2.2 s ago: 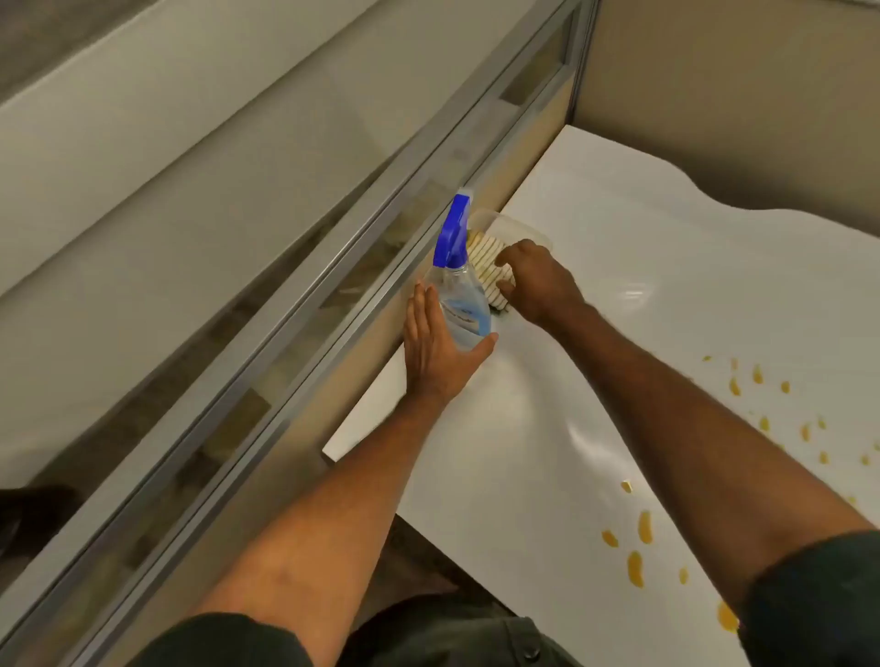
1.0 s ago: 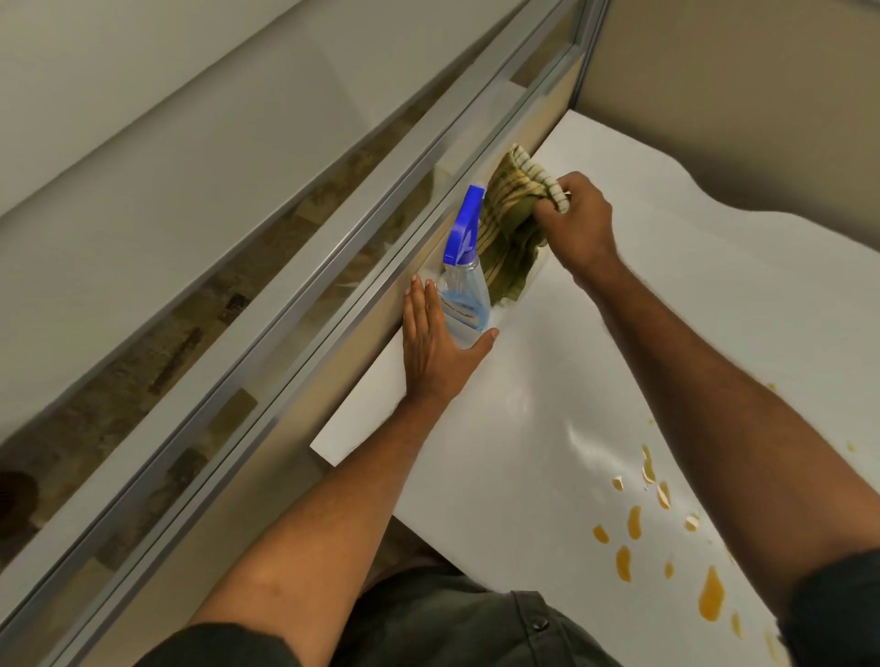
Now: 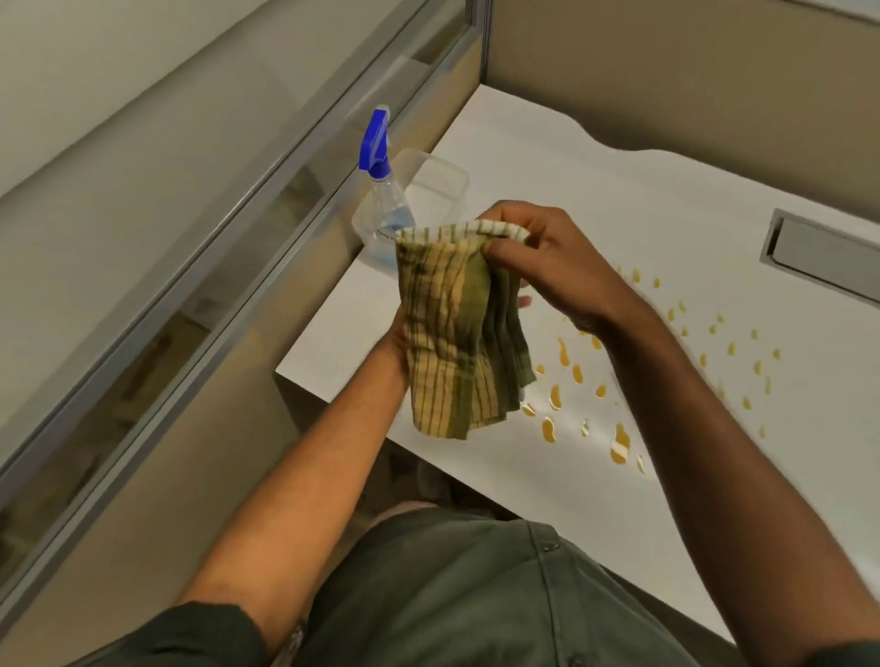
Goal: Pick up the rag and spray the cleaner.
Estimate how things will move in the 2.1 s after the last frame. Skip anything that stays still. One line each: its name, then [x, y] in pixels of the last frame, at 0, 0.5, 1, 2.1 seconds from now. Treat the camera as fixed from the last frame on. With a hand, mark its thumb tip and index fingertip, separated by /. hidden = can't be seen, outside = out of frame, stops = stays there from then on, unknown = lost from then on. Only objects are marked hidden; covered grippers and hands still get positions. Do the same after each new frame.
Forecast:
striped green and cream rag: [461, 327] [416, 355] [359, 341] [362, 303]
clear spray bottle with blue nozzle: [388, 199] [388, 199] [388, 199] [469, 296]
right hand: [485, 240]/[468, 248] [409, 264]/[406, 255] [392, 201]/[417, 177] [419, 237]/[417, 235]

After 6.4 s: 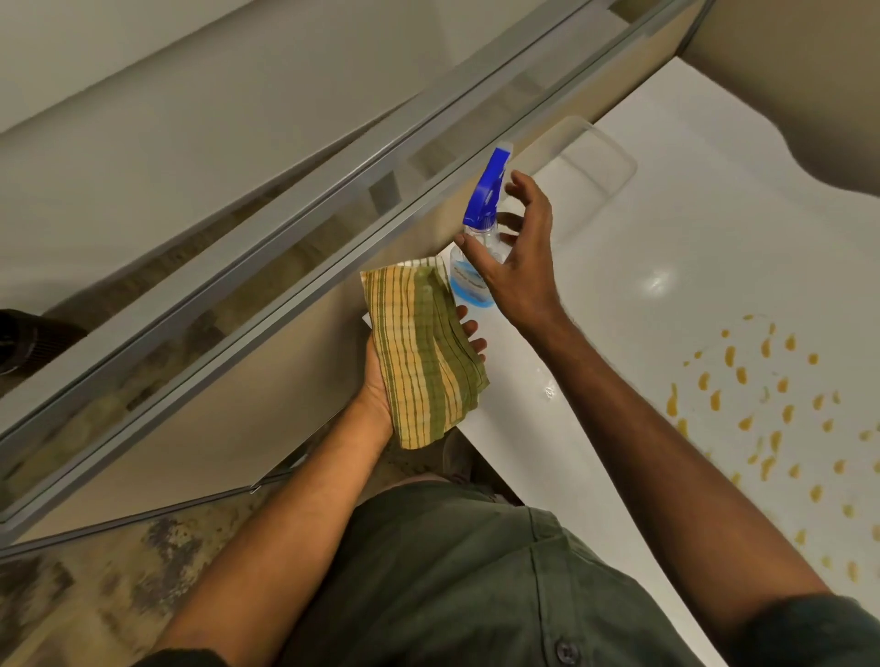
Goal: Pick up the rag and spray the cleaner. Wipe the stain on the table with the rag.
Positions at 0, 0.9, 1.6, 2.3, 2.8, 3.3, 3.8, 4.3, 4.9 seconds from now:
striped green and cream rag: [422, 352] [623, 486] [743, 572] [651, 501] [648, 496] [646, 513] [709, 412] [643, 520] [709, 611]
left hand: [434, 310]/[470, 318] [672, 432]/[683, 474] [762, 583]/[757, 538] [648, 482]/[648, 466] [608, 422]/[607, 395] [609, 383]/[606, 349] [607, 377]/[606, 346] [612, 380]/[607, 344] [623, 427]/[626, 388]
right hand: [459, 235]/[511, 185] [696, 453]/[686, 438] outside [691, 528]/[708, 501] [604, 469]/[631, 432] [606, 494]/[620, 455] [680, 382]/[696, 353] [602, 500]/[614, 460] [690, 574]/[717, 541]

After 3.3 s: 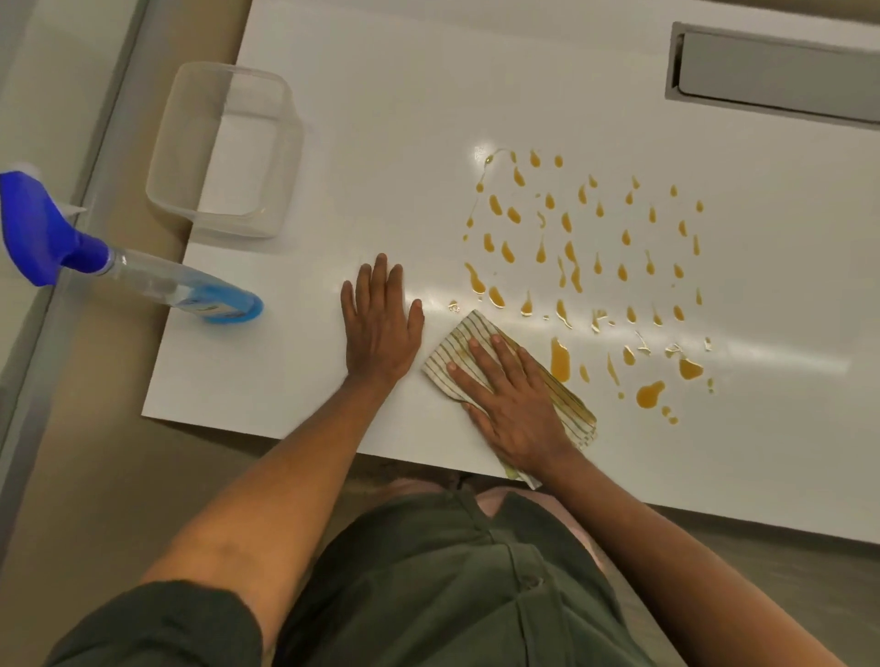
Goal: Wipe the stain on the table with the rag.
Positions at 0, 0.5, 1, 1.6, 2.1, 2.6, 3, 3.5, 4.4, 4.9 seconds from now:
striped green and cream rag: [506, 392] [502, 268] [509, 398] [596, 430] [554, 412] [539, 366] [701, 383] [690, 410] [722, 395] [704, 448]
left hand: [411, 303]/[391, 273] [406, 299]/[389, 270] [410, 299]/[389, 269] [446, 333]/[429, 297] stops
right hand: [468, 401]/[458, 359] [464, 260]/[461, 223] [470, 407]/[458, 366] [569, 412]/[572, 369] [516, 408]/[513, 363] [509, 364]/[520, 322] [675, 349]/[700, 323] [664, 388]/[685, 357] [699, 359]/[734, 342] [669, 425]/[681, 386]

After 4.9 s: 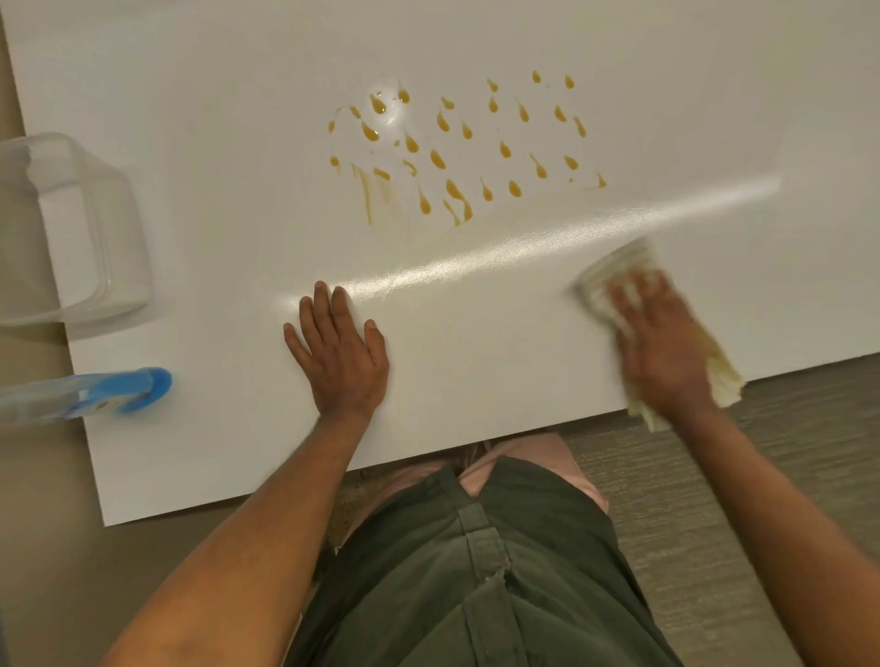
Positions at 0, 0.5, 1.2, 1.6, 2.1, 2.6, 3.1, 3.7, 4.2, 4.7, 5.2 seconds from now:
striped green and cream rag: [656, 334] [455, 353] [428, 338] [506, 357] [389, 289] [621, 268] [453, 327] [481, 334] [643, 280] [405, 326] [406, 326]
left hand: [361, 326]/[330, 297] [362, 325]/[329, 294] [351, 319]/[329, 293] [360, 319]/[331, 292] [350, 316]/[322, 290] [362, 319]/[328, 291] [357, 317]/[327, 292] [361, 319]/[328, 292] [363, 320]/[329, 292] [328, 320]/[304, 292] [440, 311]/[402, 268]
right hand: [615, 325]/[615, 279] [431, 364]/[420, 317] [389, 349]/[378, 303] [470, 367]/[460, 320] [352, 303]/[344, 262] [597, 244]/[622, 208] [438, 334]/[416, 293] [445, 344]/[446, 295] [618, 257]/[653, 228] [363, 315]/[380, 270] [559, 274]/[558, 243]

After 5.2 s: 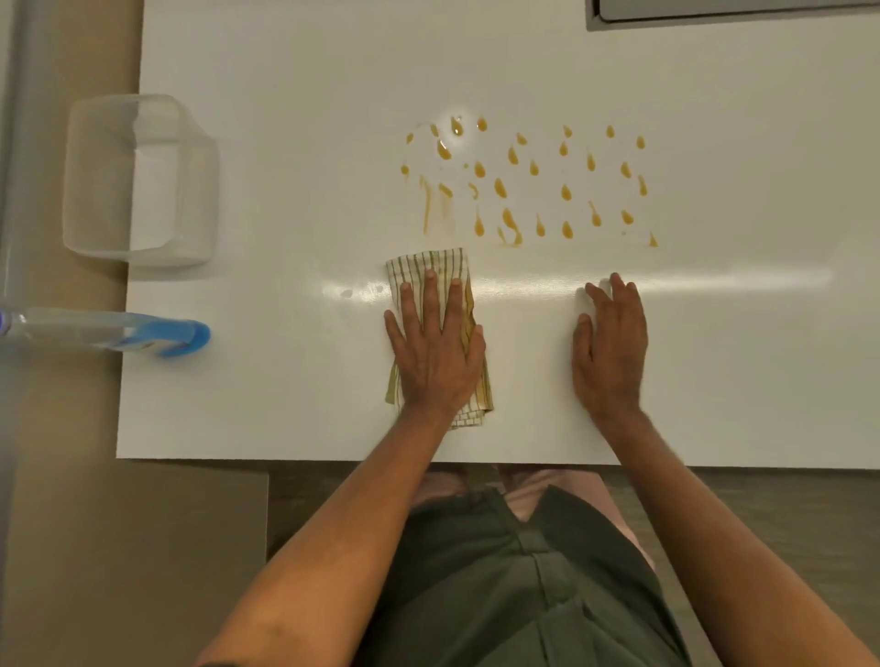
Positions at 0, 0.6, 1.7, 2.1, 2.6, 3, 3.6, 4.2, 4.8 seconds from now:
striped green and cream rag: [436, 337] [367, 239] [438, 115] [472, 262] [483, 155] [384, 237] [460, 328] [476, 127] [423, 140]
left hand: [471, 329]/[445, 282] [389, 226]/[365, 195] [465, 107]/[457, 71] [489, 256]/[500, 211] [515, 149]/[512, 109] [409, 232]/[398, 198] [487, 324]/[480, 279] [505, 119]/[490, 82] [451, 128]/[430, 94]
right hand: [593, 320]/[598, 291] [607, 311]/[622, 280] stops

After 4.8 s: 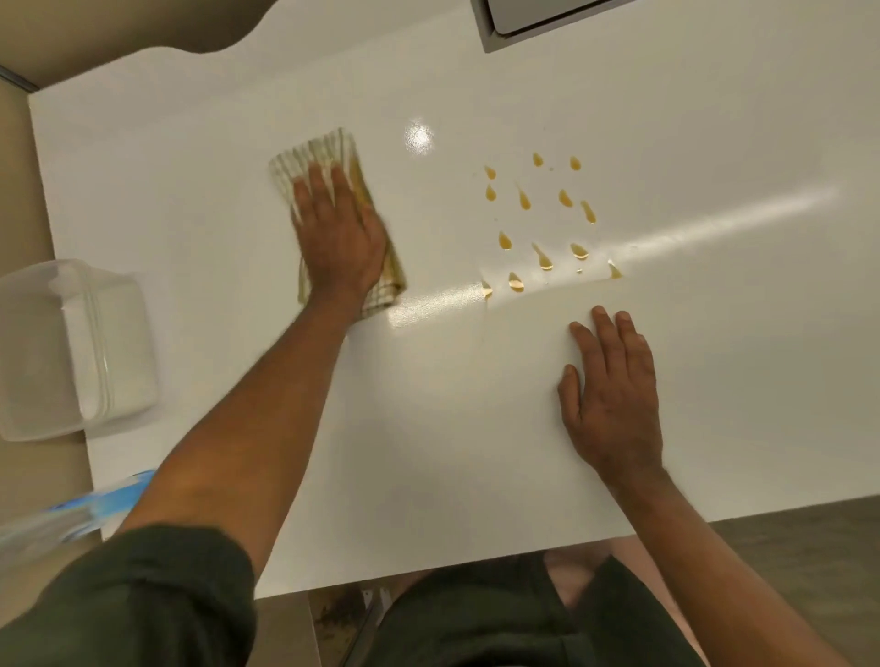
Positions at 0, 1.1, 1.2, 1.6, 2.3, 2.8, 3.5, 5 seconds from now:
striped green and cream rag: [335, 224] [514, 357] [519, 355] [641, 249] [556, 345] [536, 210] [683, 238] [630, 242]
left hand: [360, 207]/[331, 173] [445, 325]/[424, 281] [418, 311]/[391, 268] [406, 300]/[377, 259] [408, 298]/[379, 256] [406, 295]/[381, 255] [406, 295]/[380, 255] [307, 341]/[272, 311]
right hand: [581, 366]/[590, 321] [490, 345]/[499, 292] [477, 348]/[485, 299] [612, 236]/[632, 186] [539, 338]/[529, 291] [500, 199]/[510, 150] [635, 218]/[660, 174] [594, 228]/[599, 183]

